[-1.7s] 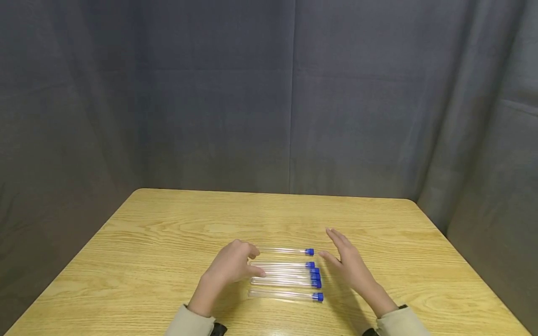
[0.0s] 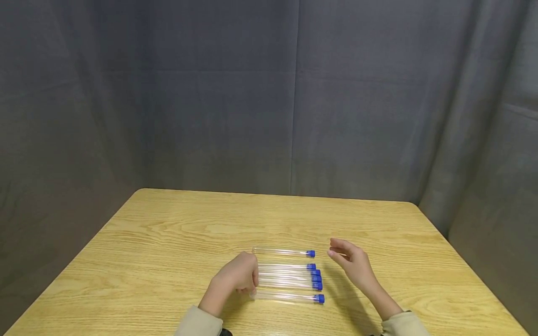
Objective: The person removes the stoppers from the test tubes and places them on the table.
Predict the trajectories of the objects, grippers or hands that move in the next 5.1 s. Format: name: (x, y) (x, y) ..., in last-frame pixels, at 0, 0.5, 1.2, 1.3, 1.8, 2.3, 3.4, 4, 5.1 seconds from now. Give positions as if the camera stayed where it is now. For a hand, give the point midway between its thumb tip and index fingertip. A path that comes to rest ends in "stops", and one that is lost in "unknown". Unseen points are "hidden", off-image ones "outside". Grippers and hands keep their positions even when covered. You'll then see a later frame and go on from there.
clear test tube: (284, 297) (284, 302) (284, 307) (284, 307) (288, 299) (291, 282) (292, 242) (295, 242) (297, 243)
blue stopper: (320, 299) (321, 306) (320, 316) (320, 315) (323, 308) (327, 297) (329, 243) (332, 243) (336, 242)
left hand: (257, 284) (257, 289) (256, 293) (255, 292) (259, 284) (268, 266) (266, 237) stops

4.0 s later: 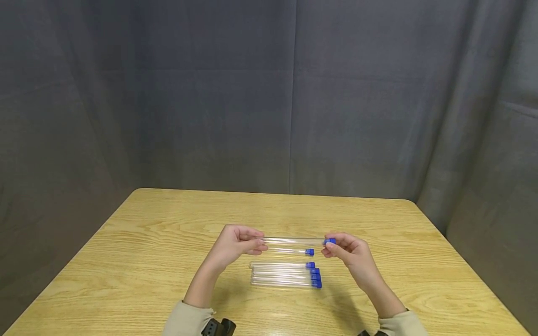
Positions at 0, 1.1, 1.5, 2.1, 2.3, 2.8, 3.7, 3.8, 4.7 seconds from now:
clear test tube: (293, 241) (296, 241) (296, 241) (294, 240) (294, 241) (292, 250) (288, 275) (288, 277) (286, 285)
left hand: (265, 235) (268, 237) (267, 236) (264, 237) (263, 237) (265, 248) (264, 265) (263, 266) (257, 276)

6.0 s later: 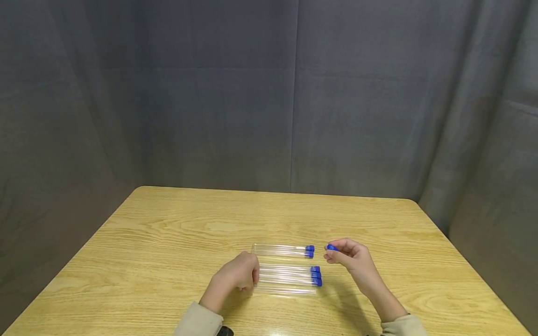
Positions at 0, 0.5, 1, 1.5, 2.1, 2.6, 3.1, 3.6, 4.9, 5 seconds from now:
blue stopper: (331, 247) (331, 248) (332, 250) (331, 250) (329, 267) (325, 288) (326, 301) (327, 304) stops
left hand: (252, 278) (253, 278) (258, 265) (258, 264) (257, 265) (258, 267) (261, 268) (259, 270) (258, 275) (257, 275)
right hand: (325, 244) (325, 245) (326, 247) (326, 247) (323, 264) (321, 282) (323, 294) (323, 299) (326, 291) (325, 291)

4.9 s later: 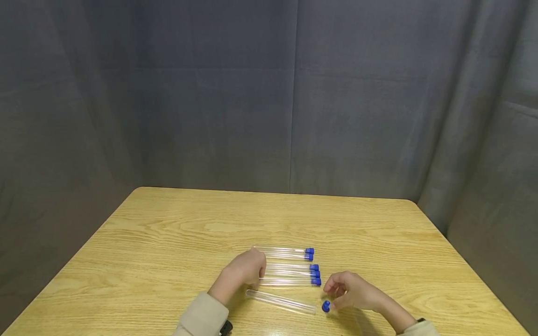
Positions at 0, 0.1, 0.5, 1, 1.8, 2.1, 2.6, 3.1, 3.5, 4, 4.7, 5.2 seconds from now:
clear test tube: (283, 282) (283, 282) (283, 282) (283, 280) (287, 266) (294, 260) (301, 253) (301, 251) (302, 248) stops
blue stopper: (317, 282) (317, 282) (316, 282) (316, 281) (319, 271) (328, 265) (336, 254) (338, 252) (339, 249) (341, 247) (343, 246) (346, 244)
left hand: (257, 276) (256, 276) (257, 274) (253, 268) (264, 255) (268, 251) (273, 246) stops
right hand: (325, 292) (324, 292) (325, 291) (325, 291) (329, 276) (328, 261) (326, 248) (327, 246) (328, 242) (333, 241) (333, 240) (337, 238)

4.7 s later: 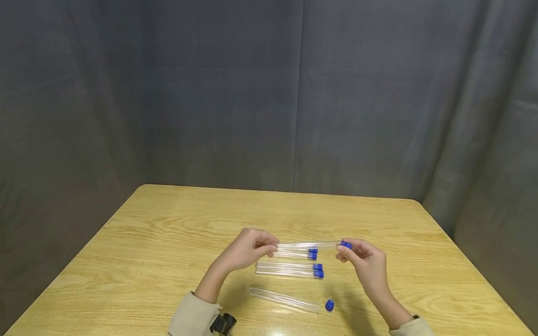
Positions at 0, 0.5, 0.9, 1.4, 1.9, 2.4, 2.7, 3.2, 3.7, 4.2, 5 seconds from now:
clear test tube: (307, 245) (306, 246) (303, 251) (297, 260) (293, 270) (291, 279) (291, 281) (289, 283) (286, 284) stops
left hand: (278, 241) (277, 241) (275, 245) (272, 253) (269, 260) (266, 265) (266, 267) (265, 270) (261, 274) stops

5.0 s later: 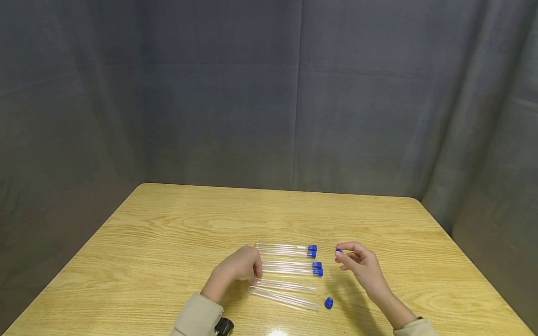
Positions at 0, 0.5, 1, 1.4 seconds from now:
blue stopper: (339, 250) (339, 250) (330, 265) (325, 280)
left hand: (258, 275) (257, 266) (257, 260) (259, 260)
right hand: (333, 246) (333, 246) (326, 256) (321, 271)

